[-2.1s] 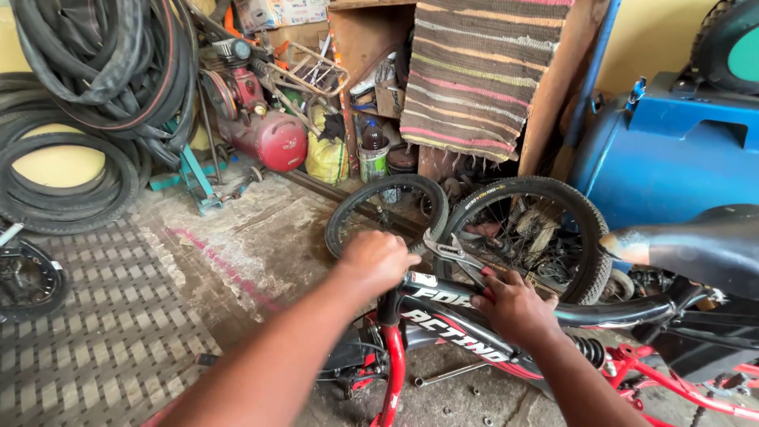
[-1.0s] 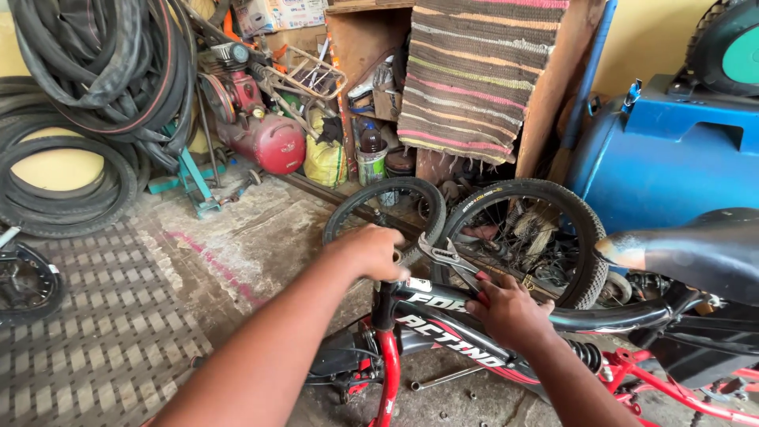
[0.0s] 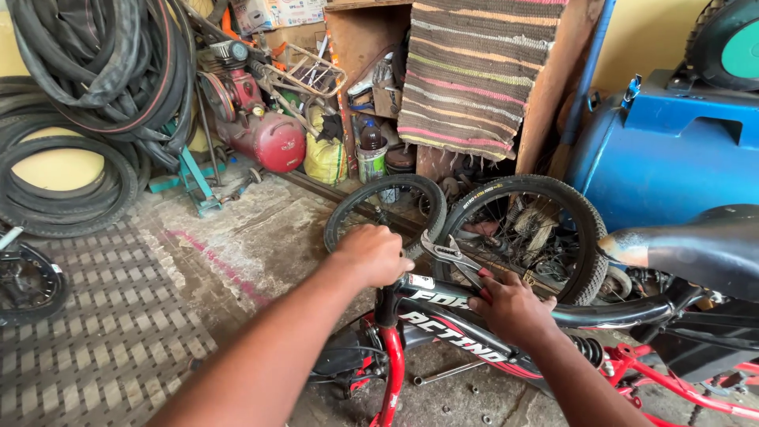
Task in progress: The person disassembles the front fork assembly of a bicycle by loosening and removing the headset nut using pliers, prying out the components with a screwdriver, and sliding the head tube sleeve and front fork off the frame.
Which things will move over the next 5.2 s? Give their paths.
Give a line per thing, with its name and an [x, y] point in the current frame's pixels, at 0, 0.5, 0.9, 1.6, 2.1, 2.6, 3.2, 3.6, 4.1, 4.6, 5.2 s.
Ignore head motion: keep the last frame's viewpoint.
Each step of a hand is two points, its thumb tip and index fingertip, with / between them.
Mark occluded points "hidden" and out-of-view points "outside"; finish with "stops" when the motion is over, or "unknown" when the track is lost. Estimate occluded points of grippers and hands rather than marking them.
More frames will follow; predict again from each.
left hand: [410, 268]/[387, 264] [413, 262]/[386, 263] [411, 267]/[390, 261] [401, 272]/[409, 241] [396, 275]/[388, 259] [393, 274]/[379, 257] [401, 273]/[390, 256] [398, 269]/[388, 262] [401, 270]/[389, 263] [423, 252]/[396, 247] [401, 271]/[392, 257]

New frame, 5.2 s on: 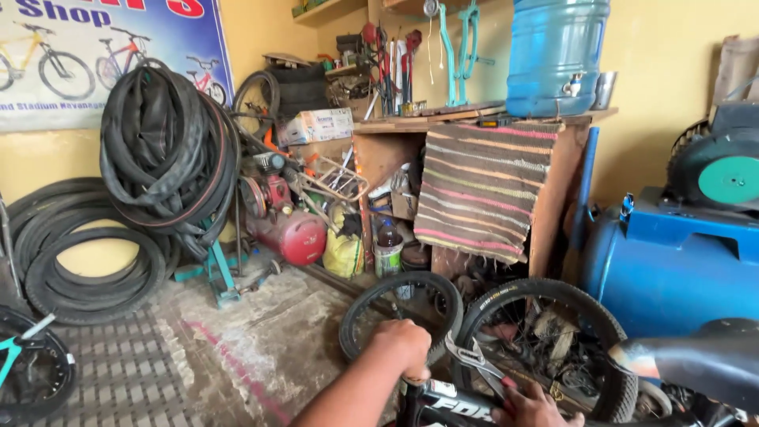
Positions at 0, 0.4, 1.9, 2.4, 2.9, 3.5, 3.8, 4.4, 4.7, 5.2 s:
red-handled adjustable pliers: [490, 370] [492, 367] [489, 370] [489, 367] [493, 378] [488, 375] [470, 370] outside hidden hidden
metal headset nut: hidden hidden hidden [416, 349] outside [397, 372] [418, 373] hidden hidden hidden
black and red bicycle frame: [474, 410] [474, 410] [474, 410] [474, 410] [474, 410] [474, 410] outside outside outside outside
left hand: [425, 374]/[415, 358] [424, 376]/[418, 360] [431, 366]/[414, 355] [417, 369]/[406, 354] outside/[404, 421] [429, 390]/[396, 373] [437, 386]/[418, 359] [423, 391]/[415, 369] [401, 360]/[404, 366] [396, 371]/[410, 369]
right hand: [494, 411]/[511, 386] [495, 406]/[511, 386] [494, 408]/[506, 387] [492, 405]/[507, 386] [498, 417]/[509, 385] [494, 415]/[507, 393] [476, 419]/[485, 398] outside [461, 422]/[467, 420] [423, 315]/[426, 302]

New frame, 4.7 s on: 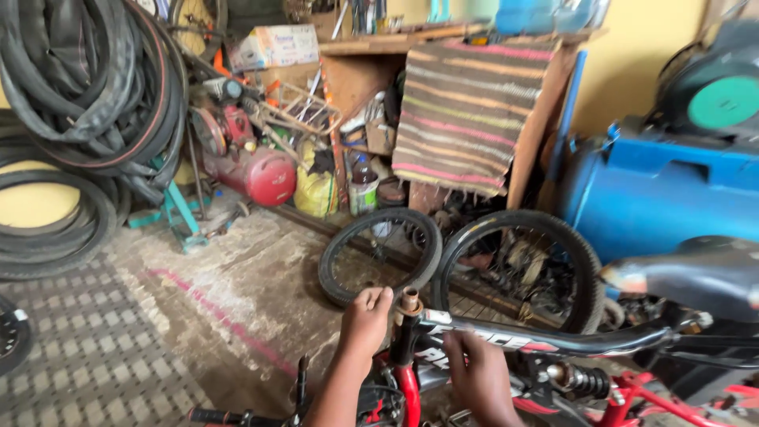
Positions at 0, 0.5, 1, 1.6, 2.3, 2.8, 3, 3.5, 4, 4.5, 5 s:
black and red bicycle frame: [546, 361] [542, 350] [593, 323] [531, 334] [521, 334] [515, 334] [536, 343] [533, 352] [543, 366] [555, 367] [551, 367]
red front fork with mudguard: [408, 388] hidden hidden hidden hidden hidden hidden [400, 375] [403, 381] [411, 369] [408, 386]
left hand: [388, 290]/[389, 296] [381, 302]/[394, 298] [380, 278]/[388, 271] [395, 290]/[397, 285] [399, 302]/[390, 304] [408, 311]/[391, 315] [423, 340]/[411, 313] [418, 361]/[407, 340] [428, 359]/[407, 333] [416, 372]/[389, 342] [449, 393]/[406, 386]
right hand: [447, 342]/[452, 339] [415, 243]/[415, 230] [385, 308]/[396, 273] [377, 312]/[386, 279] [397, 310]/[400, 282] [396, 322]/[395, 287] [399, 325]/[399, 280] [399, 318]/[404, 283] [410, 323]/[421, 293] [409, 324]/[421, 291] [408, 325]/[414, 297]

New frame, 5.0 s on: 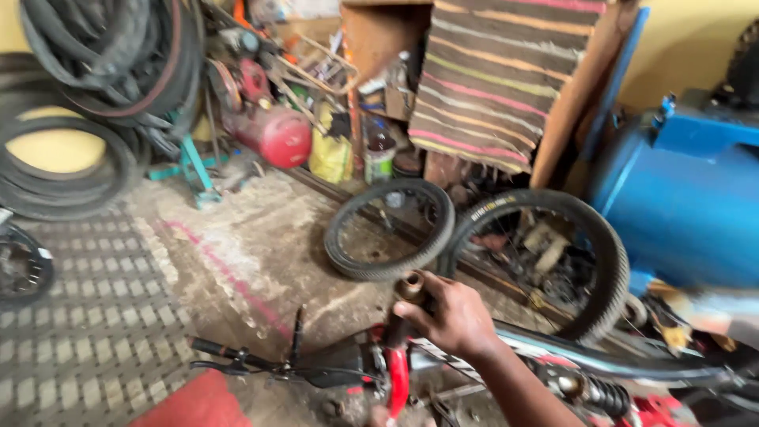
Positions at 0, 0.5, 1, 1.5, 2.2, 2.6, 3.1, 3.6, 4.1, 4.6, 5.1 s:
black and red bicycle frame: [561, 372] [555, 383] [560, 386] [553, 370] [546, 364] [547, 362] [545, 366] [548, 364] [547, 348] [550, 344] [546, 353]
red front fork with mudguard: [397, 370] [395, 371] [402, 371] [399, 379] [387, 372] [384, 373] [384, 378] [390, 381] [413, 371] [418, 380] [416, 378]
black handlebar with cables: [288, 371] [288, 371] [288, 371] [288, 371] [288, 371] [288, 371] [288, 371] [288, 371] [288, 371] [277, 386] [285, 363]
left hand: [445, 381]/[400, 367] [414, 376]/[367, 385] [419, 380]/[387, 369] [421, 376]/[390, 376] [373, 339]/[320, 335] [421, 303]/[403, 284] [427, 305]/[408, 285] [440, 299]/[423, 289] [460, 280]/[440, 277] [463, 276]/[440, 275] [464, 289]/[443, 282]
right hand: [396, 309]/[408, 278] [388, 315]/[422, 293] [387, 308]/[422, 305] [388, 308]/[417, 293] [392, 333]/[420, 294] [402, 334]/[433, 295] [405, 336]/[433, 300] [454, 316]/[461, 316] [420, 374]/[425, 389] [422, 372]/[431, 382] [402, 382]/[433, 366]

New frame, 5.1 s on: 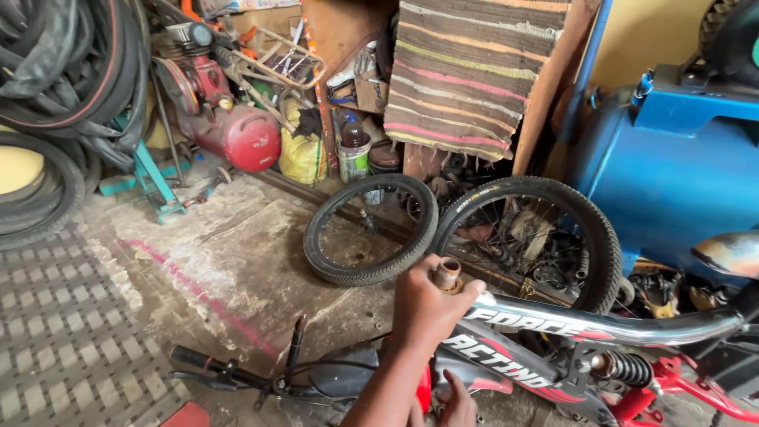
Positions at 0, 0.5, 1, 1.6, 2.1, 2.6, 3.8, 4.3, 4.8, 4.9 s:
black and red bicycle frame: [578, 348] [575, 344] [584, 348] [627, 326] [604, 347] [593, 366] [570, 362] [565, 351] [563, 337] [560, 339]
red front fork with mudguard: [422, 382] [411, 373] [418, 368] [424, 364] [431, 359] [429, 382] [416, 378] [422, 369] stops
black handlebar with cables: [282, 387] [287, 370] hidden hidden hidden outside outside outside [306, 408] [305, 406]
left hand: [479, 285]/[454, 279] [468, 281]/[443, 270] [475, 281]/[452, 274] [480, 276]/[456, 266] [474, 287]/[459, 275] [469, 327]/[454, 299] outside/[427, 420] [441, 377]/[402, 379] [421, 381]/[402, 376] [422, 383]/[403, 374]
right hand: [408, 388]/[439, 367] [397, 400]/[423, 347] [407, 391]/[431, 331] [476, 317]/[483, 308] [459, 291]/[461, 263] [449, 282]/[455, 267] [443, 272]/[442, 263] [396, 288]/[435, 275] [402, 278]/[432, 274] [403, 278]/[434, 272]

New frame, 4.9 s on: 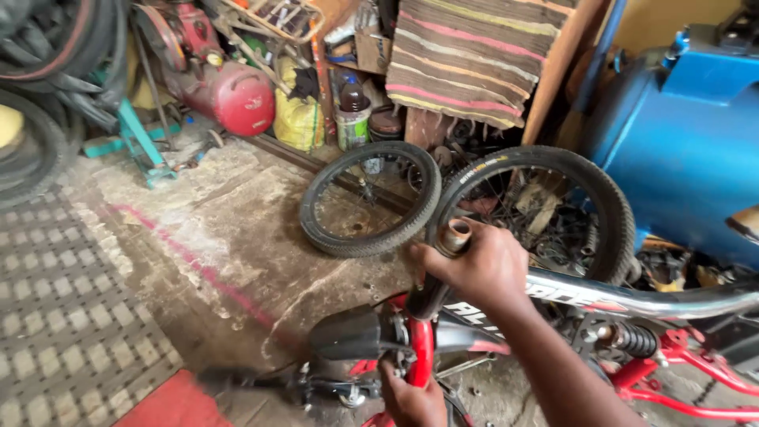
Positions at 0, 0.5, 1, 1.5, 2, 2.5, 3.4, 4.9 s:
black and red bicycle frame: [581, 320] [592, 316] [605, 315] [604, 308] [612, 310] [608, 302] [605, 308] [614, 346]
red front fork with mudguard: [421, 343] [420, 341] [408, 334] [411, 331] [413, 327] [414, 321] [418, 330] [442, 344]
black handlebar with cables: [304, 384] [324, 358] [325, 353] [329, 353] [326, 352] [326, 351] [324, 357] [348, 380]
left hand: [423, 360]/[404, 352] [420, 363]/[391, 342] [405, 349]/[385, 322] [411, 346]/[387, 321] [420, 351]/[390, 321] [417, 345]/[379, 321] [423, 340]/[396, 323] [478, 236]/[456, 204]
right hand: [411, 253]/[443, 248] [425, 254]/[454, 247] [442, 265]/[469, 223] [485, 237]/[472, 218] [490, 245]/[475, 223] [477, 241]/[469, 217] [477, 248]/[473, 232] [460, 261]/[457, 231]

